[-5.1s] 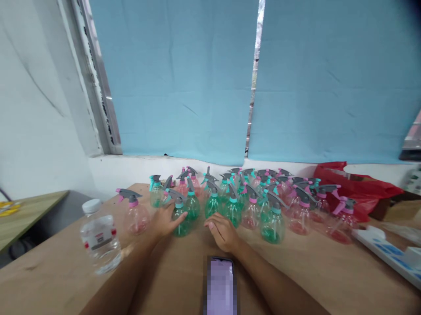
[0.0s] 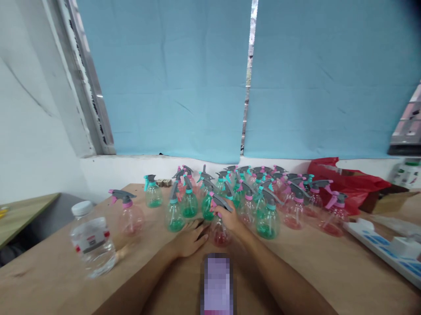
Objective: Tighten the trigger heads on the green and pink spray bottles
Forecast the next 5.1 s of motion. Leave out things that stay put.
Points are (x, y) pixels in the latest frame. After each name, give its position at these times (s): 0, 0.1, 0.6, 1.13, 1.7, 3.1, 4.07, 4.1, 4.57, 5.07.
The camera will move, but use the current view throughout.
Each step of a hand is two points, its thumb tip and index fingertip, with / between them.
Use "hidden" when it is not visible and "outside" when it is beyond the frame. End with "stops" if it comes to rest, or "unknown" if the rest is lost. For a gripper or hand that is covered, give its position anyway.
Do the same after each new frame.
pink spray bottle with grey trigger head: (220, 225) (220, 225) (220, 226) (220, 226) (220, 225) (220, 226) (220, 226) (220, 226) (219, 226) (208, 223)
left hand: (207, 236)/(210, 225) (207, 237)/(210, 225) (208, 238)/(211, 225) (207, 238)/(211, 226) (207, 238)/(211, 225) (207, 238)/(210, 225) (207, 238)/(210, 225) (207, 238)/(211, 225) (207, 228)/(209, 228) (213, 242)/(210, 213)

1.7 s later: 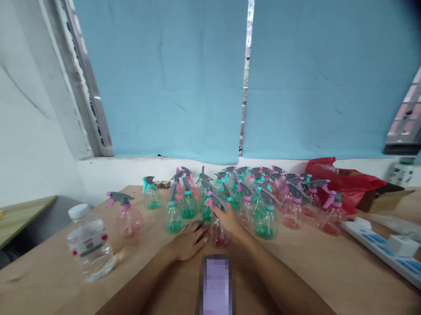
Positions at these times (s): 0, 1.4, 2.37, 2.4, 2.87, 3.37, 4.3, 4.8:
pink spray bottle with grey trigger head: (218, 227) (218, 227) (218, 227) (218, 227) (217, 227) (206, 224) (170, 233) (159, 229)
left hand: (206, 240)/(209, 226) (206, 240)/(209, 227) (206, 240)/(209, 227) (206, 240)/(209, 226) (206, 229)/(208, 229) (212, 243)/(208, 214) (178, 244)/(174, 226) (165, 235)/(160, 213)
right hand: (210, 205)/(208, 206) (212, 205)/(210, 208) (212, 207)/(210, 210) (212, 207)/(210, 209) (212, 207)/(208, 208) (206, 214)/(202, 212) (204, 223)/(197, 222) (204, 224)/(197, 225)

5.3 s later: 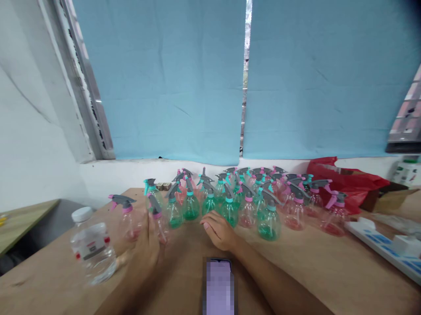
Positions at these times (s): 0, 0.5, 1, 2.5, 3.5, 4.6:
green spray bottle with grey trigger head: (173, 211) (174, 210) (176, 214) (207, 217) (218, 227) (218, 230)
left hand: (159, 240)/(153, 219) (194, 195)/(190, 178) (192, 197)/(189, 181) (204, 214)/(213, 198) (202, 223)/(206, 218) (209, 240)/(214, 235)
right hand: (206, 225)/(199, 227) (206, 226)/(201, 230) (207, 225)/(201, 228) (201, 231)/(209, 202) (208, 212)/(204, 210) (214, 214)/(206, 208)

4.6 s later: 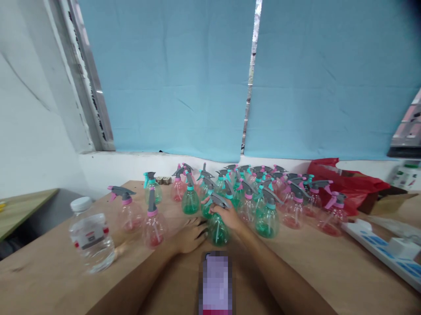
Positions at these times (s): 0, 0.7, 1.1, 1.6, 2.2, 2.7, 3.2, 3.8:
green spray bottle with grey trigger head: (218, 224) (218, 224) (218, 224) (218, 224) (219, 224) (219, 223) (218, 223) (198, 224)
left hand: (206, 235)/(212, 230) (206, 235)/(212, 230) (206, 235)/(212, 228) (207, 235)/(212, 230) (206, 235)/(212, 229) (207, 235)/(212, 228) (206, 232)/(210, 228) (201, 219)/(200, 213)
right hand: (213, 209)/(206, 203) (212, 208)/(206, 203) (212, 208)/(210, 209) (211, 207)/(206, 204) (211, 204)/(206, 203) (210, 206)/(207, 206) (211, 203)/(207, 200) (203, 211)/(195, 207)

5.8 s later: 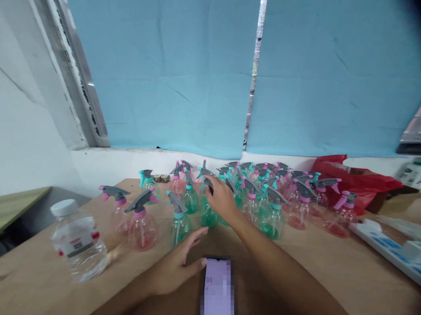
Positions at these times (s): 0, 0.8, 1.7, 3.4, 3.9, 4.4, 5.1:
green spray bottle with grey trigger head: (210, 208) (215, 224) (221, 230) stops
left hand: (205, 259)/(209, 230) (216, 222)/(208, 198) (211, 217)/(218, 214) unknown
right hand: (209, 187)/(205, 177) (209, 202)/(205, 192) (216, 208)/(208, 203) (216, 205)/(209, 203) (216, 206)/(212, 208) (216, 205)/(208, 202) (216, 202)/(213, 200)

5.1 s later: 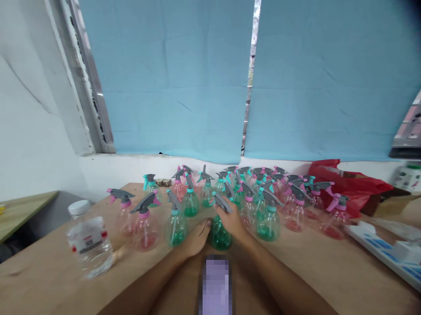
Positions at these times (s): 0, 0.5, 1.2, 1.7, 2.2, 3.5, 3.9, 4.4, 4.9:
green spray bottle with grey trigger head: (221, 228) (205, 216) (193, 211) (181, 214) (177, 212) stops
green spray bottle with grey trigger head: (191, 200) (191, 200) (191, 200) (191, 200) (191, 200) (193, 175) (191, 178) (185, 194) (197, 214)
left hand: (210, 222)/(217, 222) (209, 223)/(202, 203) (210, 231)/(216, 222) (204, 217)/(204, 209) (199, 212)/(198, 207) (214, 236)/(218, 237) (219, 254)/(225, 254) (218, 246)/(221, 247) (209, 231)/(203, 244)
right hand: (215, 204)/(213, 203) (210, 215)/(205, 205) (200, 228)/(194, 210) (200, 228)/(189, 217) (203, 221)/(197, 209) (192, 198)/(188, 196) (200, 203)/(196, 197) (205, 205)/(200, 200) (209, 210)/(204, 203)

